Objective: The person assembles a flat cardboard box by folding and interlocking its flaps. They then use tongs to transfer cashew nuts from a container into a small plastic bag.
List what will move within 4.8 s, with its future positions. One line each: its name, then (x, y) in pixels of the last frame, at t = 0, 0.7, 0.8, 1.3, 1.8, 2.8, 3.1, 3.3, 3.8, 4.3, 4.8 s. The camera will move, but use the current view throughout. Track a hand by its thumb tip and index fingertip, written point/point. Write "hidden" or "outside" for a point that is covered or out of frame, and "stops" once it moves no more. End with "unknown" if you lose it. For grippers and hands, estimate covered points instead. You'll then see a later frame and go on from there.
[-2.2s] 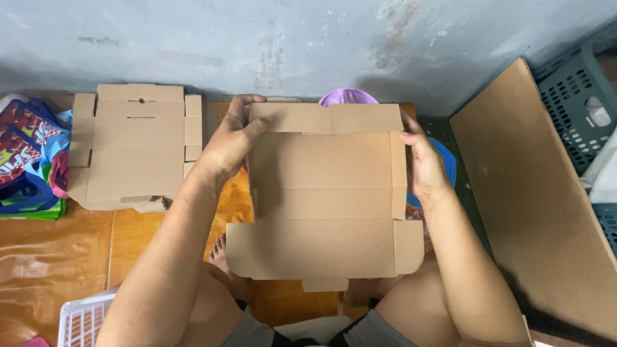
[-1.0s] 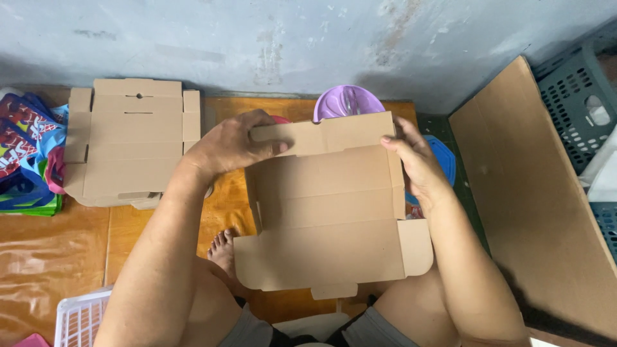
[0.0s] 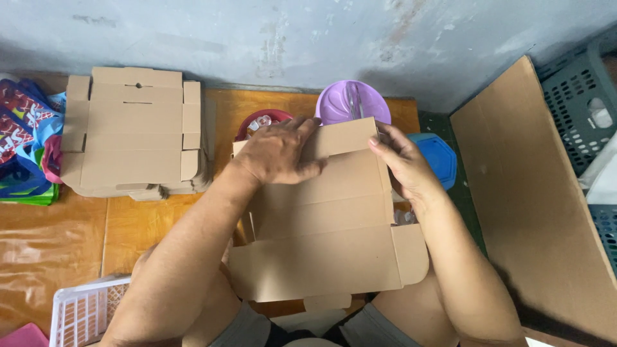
brown cardboard mailer box: (323, 207) (325, 207) (326, 208) (325, 211) (334, 204) (324, 163) (323, 132) (329, 128) (334, 150) (338, 156) (341, 145)
left hand: (324, 163)/(317, 123) (326, 150)/(328, 122) (332, 153)/(329, 124) (336, 154)/(329, 138) (342, 151)/(342, 141) (276, 121)/(283, 108) (259, 103)/(255, 89) (262, 100)/(250, 87) (283, 118)/(275, 104) (286, 127)/(285, 125) (274, 118)/(276, 120)
right hand: (368, 142)/(369, 122) (371, 141)/(371, 123) (369, 145)/(371, 126) (362, 150)/(364, 126) (367, 145)/(370, 134) (411, 125)/(423, 102) (448, 119)/(439, 113) (418, 124)/(415, 117) (403, 131)/(412, 113) (394, 135)/(396, 125) (457, 120)/(465, 107)

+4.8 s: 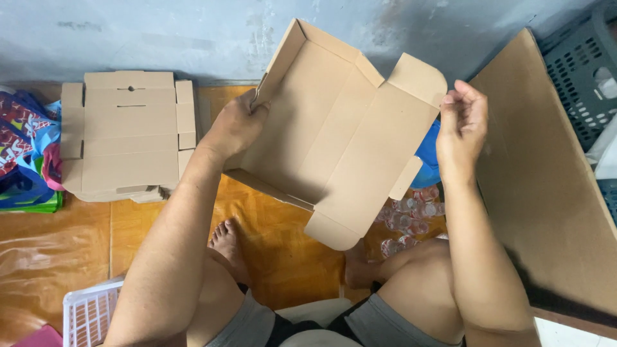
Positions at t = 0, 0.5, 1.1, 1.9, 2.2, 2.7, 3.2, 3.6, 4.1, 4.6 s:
brown cardboard mailer box: (333, 133) (342, 134) (339, 138) (344, 96) (345, 96) (334, 92) (344, 81) (382, 88) (361, 162) (382, 184)
left hand: (262, 110)/(265, 112) (259, 111)/(266, 117) (271, 101)/(271, 108) (264, 81)/(204, 18) (289, 114)/(205, 19) (281, 91)/(194, 18) (330, 122)/(236, 52) (285, 115)/(293, 81) (220, 80)/(268, 51) (283, 196)/(315, 103)
right hand: (450, 99)/(458, 85) (477, 92)/(437, 83) (446, 100)/(437, 98) (465, 101)/(444, 96) (463, 101)/(441, 95) (443, 105)/(428, 89) (401, 124)/(411, 101) (443, 107)/(449, 103) (445, 133)/(437, 122) (450, 142)/(434, 135)

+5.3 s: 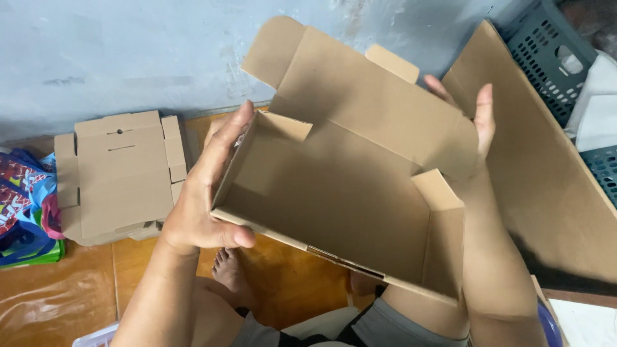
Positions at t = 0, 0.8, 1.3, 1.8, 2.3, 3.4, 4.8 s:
brown cardboard mailer box: (347, 169) (336, 126) (341, 127) (341, 123) (342, 118) (326, 113) (329, 107)
left hand: (244, 240)/(244, 108) (298, 227)/(258, 112) (293, 216)/(261, 110) (291, 209)/(255, 108) (284, 190)/(229, 96) (261, 172)/(226, 91) (267, 169)/(212, 97)
right hand: (490, 87)/(428, 80) (412, 122)/(398, 94) (411, 126)/(406, 105) (413, 119)/(415, 116) (415, 120)/(413, 114) (452, 97)/(426, 91) (421, 113)/(416, 94)

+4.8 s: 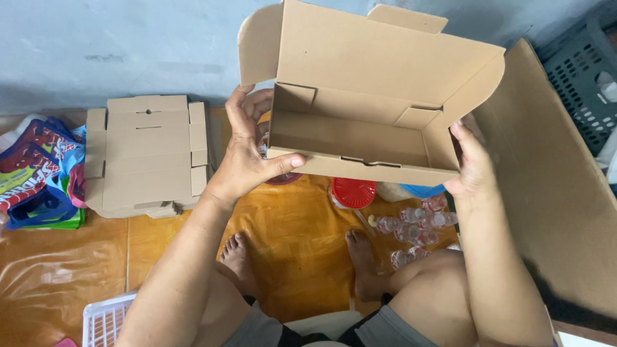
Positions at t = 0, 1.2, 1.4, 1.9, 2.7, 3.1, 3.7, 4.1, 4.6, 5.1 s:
brown cardboard mailer box: (364, 108) (371, 107) (371, 107) (368, 113) (366, 121) (368, 124) (363, 139) (356, 138) stops
left hand: (300, 161)/(255, 86) (305, 159)/(274, 95) (309, 161)/(278, 98) (309, 163)/(272, 101) (307, 164)/(271, 102) (305, 165)/(268, 74) (298, 157)/(271, 92) (296, 154)/(271, 97) (295, 157)/(272, 102) (300, 162)/(276, 107)
right hand: (455, 124)/(451, 105) (447, 126)/(446, 107) (449, 126)/(448, 111) (446, 125)/(438, 112) (453, 114)/(433, 106) (457, 116)/(434, 107) (454, 120)/(432, 110) (445, 130)/(428, 109) (439, 137)/(428, 109) (445, 126)/(431, 112)

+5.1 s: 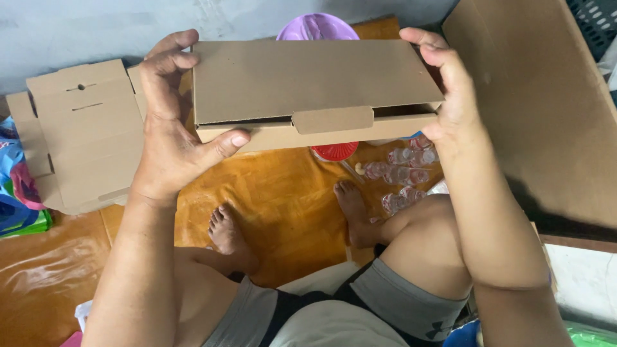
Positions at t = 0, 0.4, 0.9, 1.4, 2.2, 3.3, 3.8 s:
brown cardboard mailer box: (313, 94) (322, 98) (310, 110) (276, 99) (241, 160) (264, 186) (274, 189)
left hand: (243, 134)/(192, 63) (150, 90)/(185, 46) (206, 86)/(191, 85) (178, 81)/(186, 83) (206, 134)/(199, 143) (243, 177)/(228, 170) (279, 173)/(268, 158)
right hand: (427, 53)/(408, 36) (418, 54)/(410, 40) (395, 56)/(381, 46) (407, 47)/(394, 44) (429, 72)/(422, 75) (448, 84)/(440, 78) (439, 61)/(422, 75)

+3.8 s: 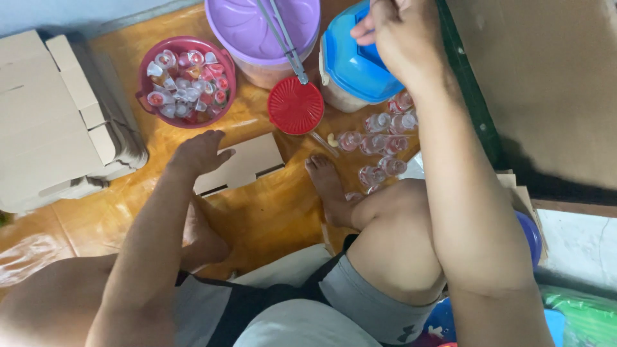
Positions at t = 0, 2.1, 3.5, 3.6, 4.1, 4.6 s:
metal tongs: (282, 35) hidden (451, 137) (456, 135) (474, 136) (474, 136)
blue hexagonal lid: (368, 53) (368, 53) (368, 53) (368, 53) (374, 43) (384, 26)
left hand: (233, 150)/(222, 134) (208, 173)/(214, 116) (353, 76)/(367, 48) (361, 70)/(369, 49) (358, 43)/(333, 33) (355, 6)/outside
right hand: outside/(365, 16) (431, 15)/(444, 6) (449, 167)/(453, 171) stops

